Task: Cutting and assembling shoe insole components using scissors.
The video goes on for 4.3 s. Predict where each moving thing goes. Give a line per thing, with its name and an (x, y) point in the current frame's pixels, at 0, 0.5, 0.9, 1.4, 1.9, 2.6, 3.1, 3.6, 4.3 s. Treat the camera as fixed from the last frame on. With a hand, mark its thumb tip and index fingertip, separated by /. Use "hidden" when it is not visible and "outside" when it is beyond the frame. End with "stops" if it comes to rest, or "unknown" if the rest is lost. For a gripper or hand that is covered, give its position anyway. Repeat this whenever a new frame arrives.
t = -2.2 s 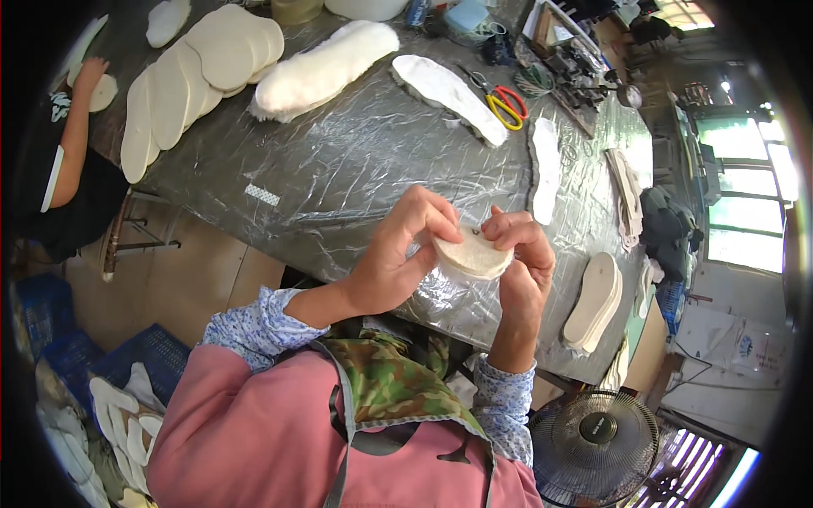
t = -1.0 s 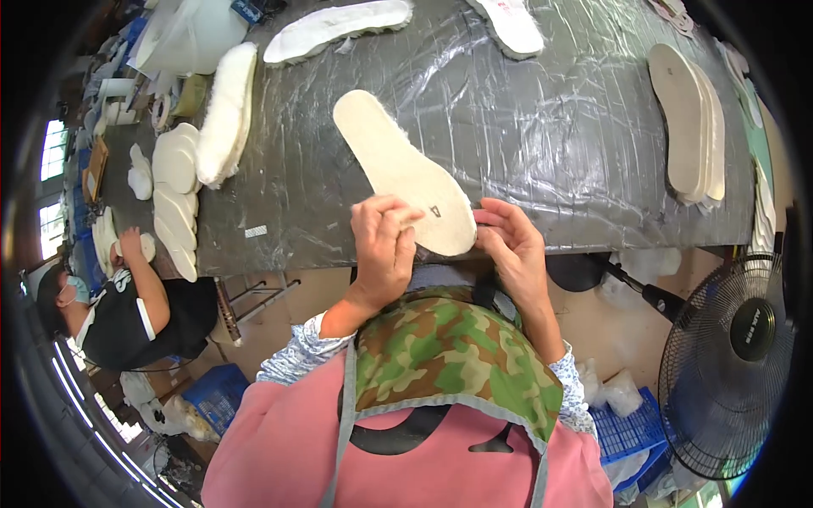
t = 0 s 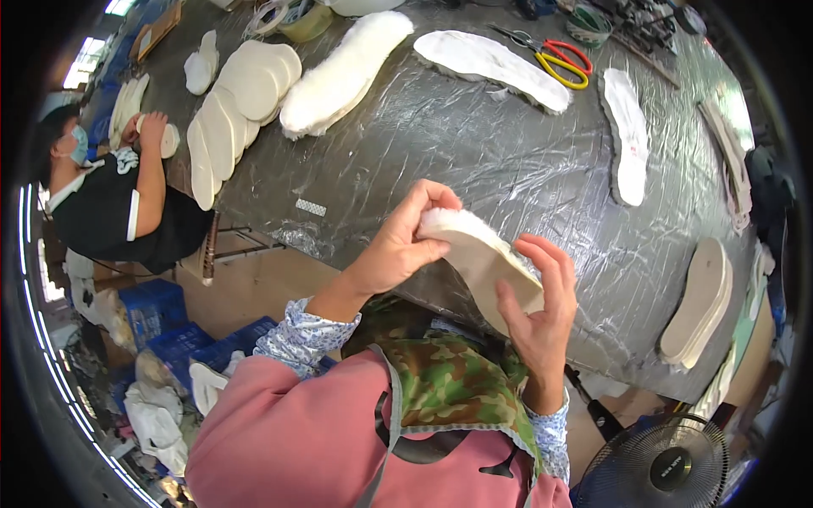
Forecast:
beige insole with white fleece lining: (483, 260) (470, 268) (470, 269) (472, 267) (468, 262) (450, 250) (470, 254) (463, 257) (443, 260)
left hand: (449, 249)/(453, 202) (399, 232)/(397, 194) (432, 253)/(441, 207) (451, 268)/(462, 220) (452, 278)/(466, 227) (397, 243)/(401, 201) (394, 244)/(392, 238) (389, 242)/(376, 239) (368, 223)/(380, 188)
right hand: (507, 286)/(523, 246) (431, 254)/(437, 204) (426, 273)/(465, 224) (460, 286)/(498, 235) (464, 289)/(507, 236) (504, 282)/(514, 268) (533, 288)/(544, 274) (527, 295)/(540, 288) (512, 314)/(507, 308)

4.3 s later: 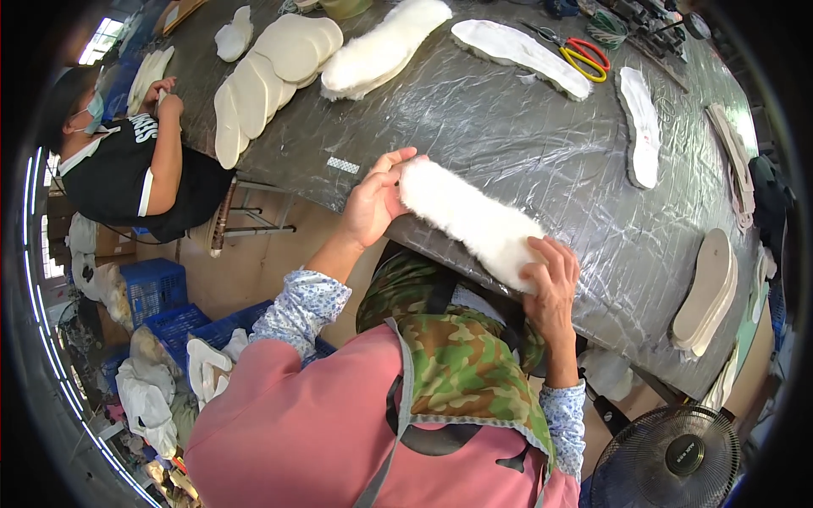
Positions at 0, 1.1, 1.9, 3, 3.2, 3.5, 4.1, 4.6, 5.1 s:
beige insole with white fleece lining: (473, 222) (454, 231) (459, 228) (466, 219) (462, 215) (466, 209) (459, 213) (448, 208) (435, 211)
left hand: (402, 180)/(414, 151) (388, 190)/(386, 135) (422, 234)/(450, 199) (495, 213)/(497, 198) (509, 207)/(513, 198) (510, 187)/(514, 186) (511, 211)/(524, 197) (514, 225)/(496, 213) (489, 220)/(484, 223)
right hand: (535, 284)/(532, 274) (527, 261)/(531, 248) (542, 256)/(552, 236) (514, 231)/(517, 216) (514, 223)/(517, 213) (520, 217)/(528, 212) (545, 214)/(531, 219) (519, 218)/(509, 224) (503, 223)/(501, 238)

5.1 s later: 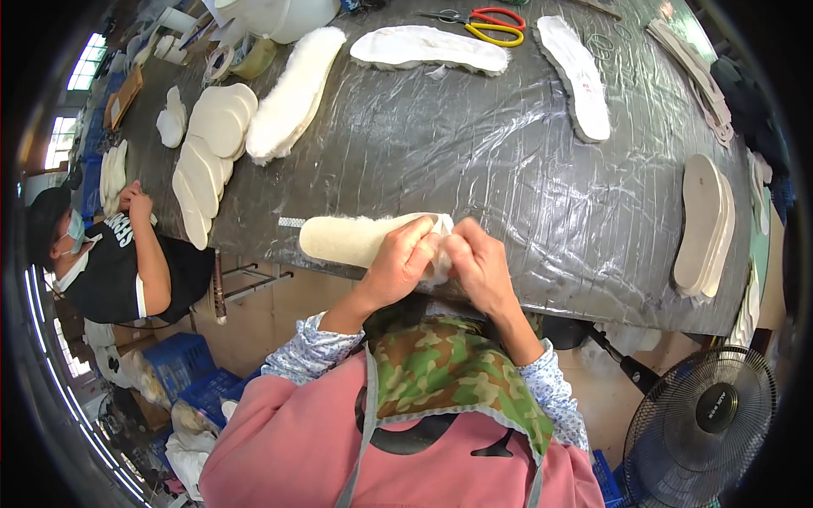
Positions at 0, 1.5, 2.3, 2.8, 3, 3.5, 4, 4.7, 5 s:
beige insole with white fleece lining: (377, 243) (400, 247) (395, 248) (398, 245) stops
left hand: (432, 235)/(431, 237) (410, 244)/(424, 243) (433, 235)/(441, 217) (444, 233)/(446, 217) (461, 234)/(464, 216) (463, 240)/(466, 233) (463, 269)/(459, 220) (459, 262)/(454, 213) (445, 262)/(449, 212)
right hand: (445, 235)/(453, 247) (477, 255)/(489, 241) (458, 232)/(467, 233) (478, 249)/(480, 238) (472, 259)/(481, 237) (469, 266)/(471, 247) (470, 266)/(471, 253) (471, 255)/(472, 251) (462, 258)/(468, 256)

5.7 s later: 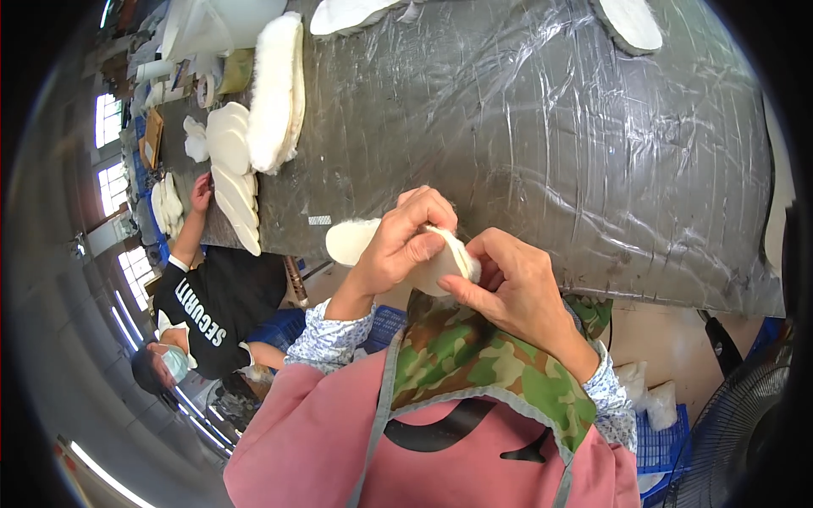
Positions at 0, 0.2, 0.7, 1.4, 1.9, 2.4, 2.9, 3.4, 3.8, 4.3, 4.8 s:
beige insole with white fleece lining: (413, 254) (408, 270) (406, 246) (383, 245) (404, 246) (416, 214) (446, 209) (447, 209) (447, 202) (456, 209) (457, 204)
left hand: (444, 243)/(444, 237) (431, 253)/(437, 251) (450, 285)/(448, 206) (366, 234)/(352, 189) (372, 195)/(346, 148) (387, 149)/(403, 117) (449, 149)/(435, 123) (460, 143)/(450, 130) (434, 142)/(438, 147) (472, 163)/(455, 110) (472, 168)/(473, 124)
right hand: (445, 287)/(477, 262) (438, 297)/(467, 277) (457, 244)/(474, 258) (431, 239)/(405, 206) (400, 217)/(411, 124) (474, 176)/(452, 146) (492, 147)/(483, 139) (487, 148)/(485, 139) (493, 137)/(498, 134) (504, 119)/(500, 138) (504, 115)/(502, 116)

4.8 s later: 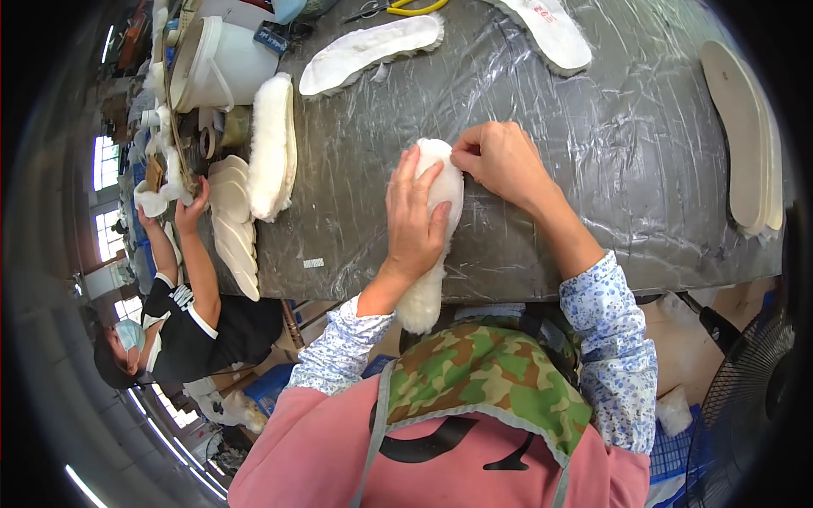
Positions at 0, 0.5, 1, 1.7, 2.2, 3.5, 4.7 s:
beige insole with white fleece lining: (431, 235) (430, 234) (431, 227) (432, 210) (431, 196) (431, 220) (403, 227)
left hand: (441, 202)/(437, 163) (425, 212)/(447, 192) (430, 217)/(438, 193) (425, 198)/(428, 162) (425, 168)/(422, 158) (423, 196)/(436, 177) (413, 235)/(414, 187)
right hand: (463, 152)/(462, 154) (458, 156)/(462, 155) (464, 158)/(470, 160) (458, 169)/(472, 167) (458, 170)/(475, 169) (469, 174)/(459, 158) (443, 143)/(419, 129)

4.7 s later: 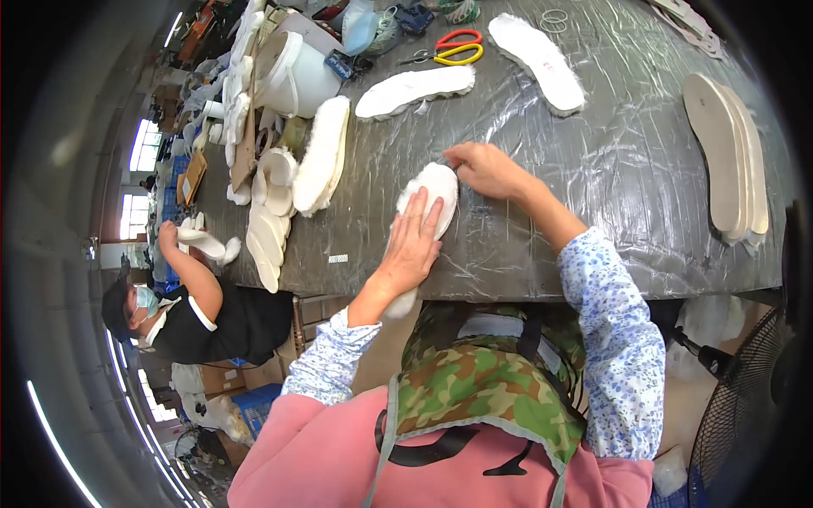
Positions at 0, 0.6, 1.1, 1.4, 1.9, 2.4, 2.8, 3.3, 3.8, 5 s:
beige insole with white fleece lining: (423, 232) (401, 229) (406, 231) (410, 228) (409, 227) (414, 226) (416, 203) (414, 192) (393, 186) (403, 192)
scissors with red and yellow handles: (441, 52) (441, 52) (441, 52) (441, 52) (441, 52) (441, 52) (441, 52) (441, 52) (451, 60) (449, 28)
left hand: (431, 243)/(437, 198) (394, 218)/(396, 180) (398, 201)/(404, 190) (404, 202)/(407, 196) (404, 195)/(404, 182) (412, 185)/(415, 178) (407, 154)/(414, 156) (399, 151)/(408, 151) (373, 150)/(388, 144) (380, 147)/(392, 144)
right hand: (465, 168)/(448, 155) (432, 205)/(428, 182) (421, 197)/(428, 186) (443, 166)/(444, 180) (435, 173)/(438, 173) (425, 179)/(432, 174) (437, 93)/(443, 128) (432, 81)/(447, 86) (472, 44)/(464, 37) (465, 43)/(475, 29)

